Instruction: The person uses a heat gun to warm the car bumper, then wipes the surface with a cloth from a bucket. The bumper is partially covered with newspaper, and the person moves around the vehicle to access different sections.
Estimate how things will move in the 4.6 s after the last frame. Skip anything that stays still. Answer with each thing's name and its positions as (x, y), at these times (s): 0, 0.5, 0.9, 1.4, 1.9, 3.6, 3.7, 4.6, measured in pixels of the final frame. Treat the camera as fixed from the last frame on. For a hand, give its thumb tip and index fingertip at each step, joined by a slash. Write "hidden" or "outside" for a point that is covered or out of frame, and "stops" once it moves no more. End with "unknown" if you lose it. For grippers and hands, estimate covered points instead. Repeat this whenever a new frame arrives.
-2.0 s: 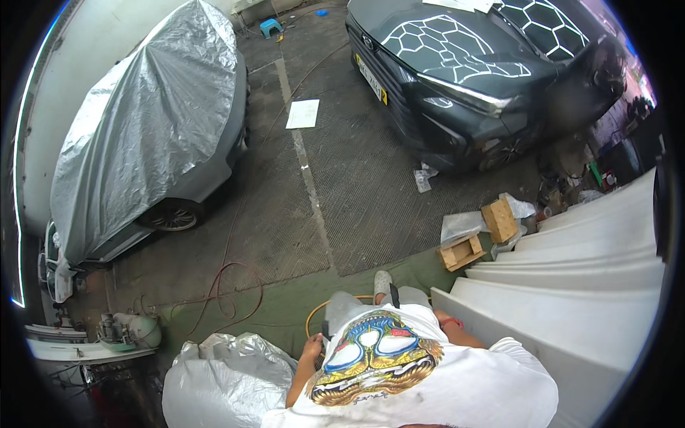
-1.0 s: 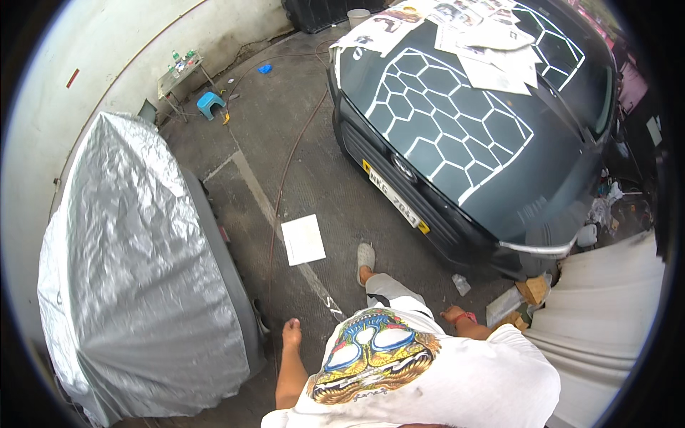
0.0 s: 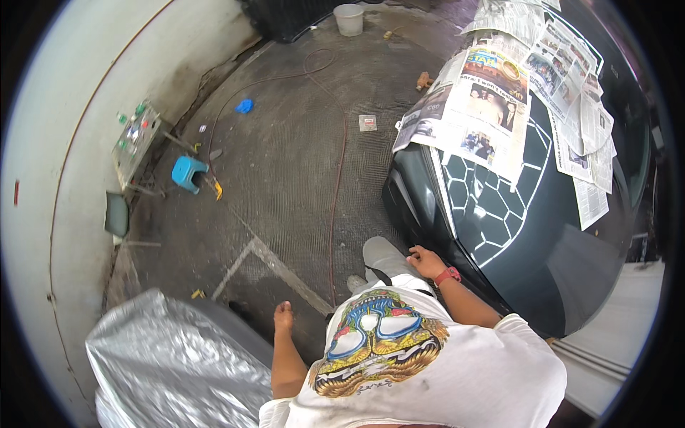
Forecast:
left hand: (287, 302)/(287, 304) (276, 223)/(277, 230) (263, 157)/(261, 166) (272, 61)/(273, 65) (315, 19)/(312, 20) (360, 31)/(364, 35) (361, 30)/(365, 34) (364, 17)/(364, 22)
right hand: (407, 259)/(411, 251) (348, 128)/(352, 126) (357, 97)/(365, 99) (354, 100)/(360, 109) (388, 57)/(393, 65) (397, 43)/(396, 46) (394, 38)/(394, 41) (391, 37)/(392, 38)

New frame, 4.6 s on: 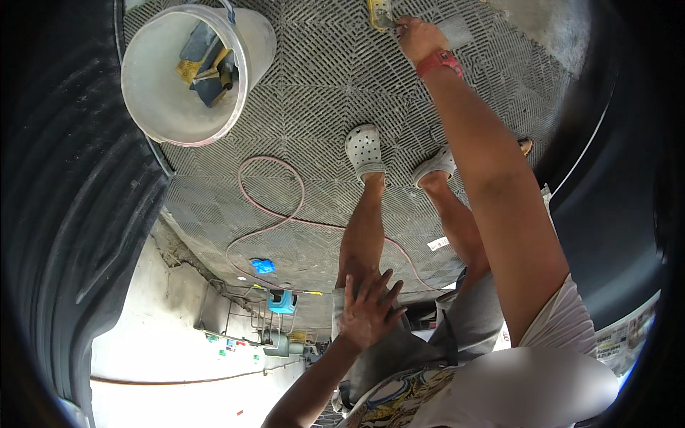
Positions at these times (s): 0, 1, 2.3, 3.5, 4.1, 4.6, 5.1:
orange heat gun: (526, 147) hidden (489, 151) (589, 392) (605, 281) (615, 217) hidden
left hand: (404, 310)/(400, 283) (413, 310)/(404, 289) (410, 302)/(411, 284) (595, 396)/(609, 362) unknown
right hand: (404, 27)/(403, 19) (392, 23)/(394, 24) (507, 137)/(506, 147) (563, 373)/(586, 359) (588, 324)/(600, 296) (620, 247)/(618, 238) unknown

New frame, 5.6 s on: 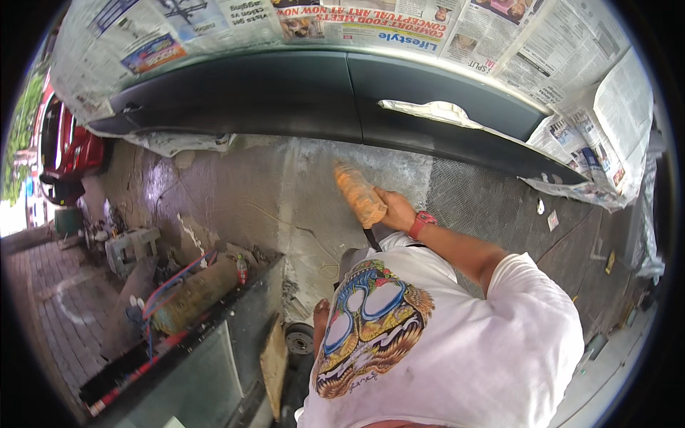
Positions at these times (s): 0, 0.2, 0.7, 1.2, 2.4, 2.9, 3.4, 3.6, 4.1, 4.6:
orange heat gun: (360, 195) (321, 191) (350, 182) (353, 199) (363, 223) (363, 225) (363, 208) (368, 182) (386, 174) (342, 182)
left hand: (321, 300)/(321, 299) (289, 282)/(290, 281) (247, 237)/(248, 238) (239, 232)/(235, 224) (321, 106)/(348, 93) (320, 110)/(346, 97) (296, 152)/(309, 127) (268, 231)/(262, 210) (253, 289)/(251, 288) (314, 245)/(306, 229)
right hand: (368, 211)/(370, 194) (331, 206)/(333, 187) (326, 205)/(336, 190) (332, 215)/(344, 205) (357, 244)/(360, 235) (358, 243)/(360, 234) (355, 230)/(361, 217) (353, 205)/(363, 190) (368, 191)/(372, 188) (337, 206)/(345, 190)

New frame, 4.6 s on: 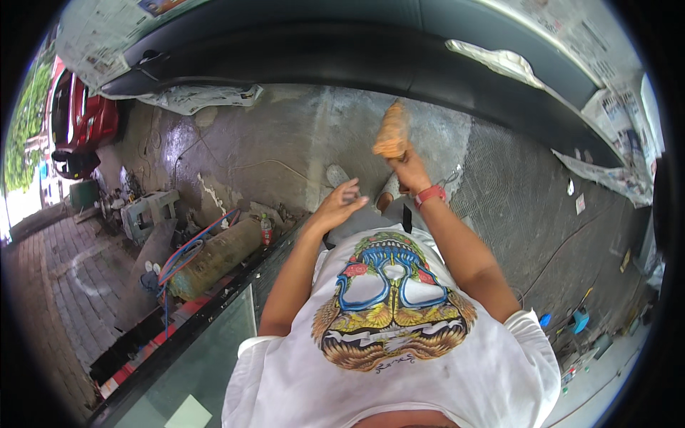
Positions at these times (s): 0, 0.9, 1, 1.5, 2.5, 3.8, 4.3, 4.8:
orange heat gun: (393, 132) (271, 73) (240, 71) (151, 96) (250, 64) (128, 112) (189, 111) (186, 118)
left hand: (363, 198)/(352, 181) (274, 99)/(277, 90) (246, 93)/(251, 87) (160, 102)/(167, 98) (251, 99)/(261, 91) (136, 112)/(143, 107) (188, 128)/(194, 122) (189, 123)/(194, 123)
right hand: (387, 157)/(394, 140) (431, 212)/(442, 203) (431, 224)/(443, 217) (399, 208)/(410, 204) (360, 181)/(374, 172) (320, 178)/(328, 175) (329, 188)/(336, 189) (316, 184)/(324, 184)

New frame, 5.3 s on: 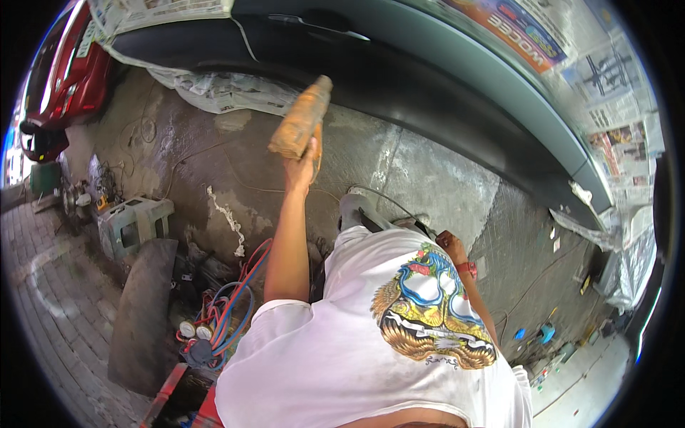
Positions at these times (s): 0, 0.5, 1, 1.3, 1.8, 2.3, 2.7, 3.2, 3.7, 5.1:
orange heat gun: (301, 120) (338, 150) (459, 194) (507, 223) (468, 205) (526, 216) (480, 207) (394, 182) (350, 156) (403, 166)
left hand: (313, 139)/(303, 135) (351, 169)/(342, 164) (468, 226)/(459, 208) (484, 252)/(481, 225) (353, 268)/(347, 268) (361, 271)/(357, 268) (387, 262)/(376, 253) (418, 269)/(401, 259) stops
right hand: (437, 239)/(439, 238) (440, 253)/(444, 249) (452, 233)/(456, 215) (485, 242)/(490, 234) (471, 236)/(469, 214) (508, 227)/(510, 224) (479, 228)/(489, 216) (420, 191)/(410, 180) (373, 160)/(366, 154) (422, 174)/(417, 167)

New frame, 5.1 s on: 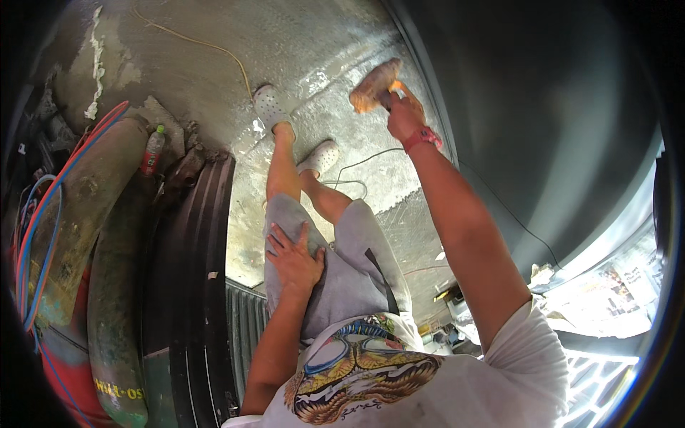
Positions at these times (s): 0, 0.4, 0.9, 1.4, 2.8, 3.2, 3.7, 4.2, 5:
orange heat gun: (376, 86) outside (421, 153) (447, 212) (477, 273) (519, 174) hidden (513, 269) (541, 242)
left hand: (321, 250)/(303, 222) (320, 248)/(300, 220) (310, 246)/(296, 223) (247, 249)/(240, 239) (242, 214)/(232, 197) (232, 214)/(221, 195) (176, 208)/(170, 197) (219, 194)/(208, 174) (212, 124)/(193, 107)
right hand: (397, 115)/(393, 101) (343, 31)/(338, 3) (437, 185)/(435, 164) (453, 233)/(453, 217) (472, 254)/(466, 257) (483, 186)/(484, 173) unknown

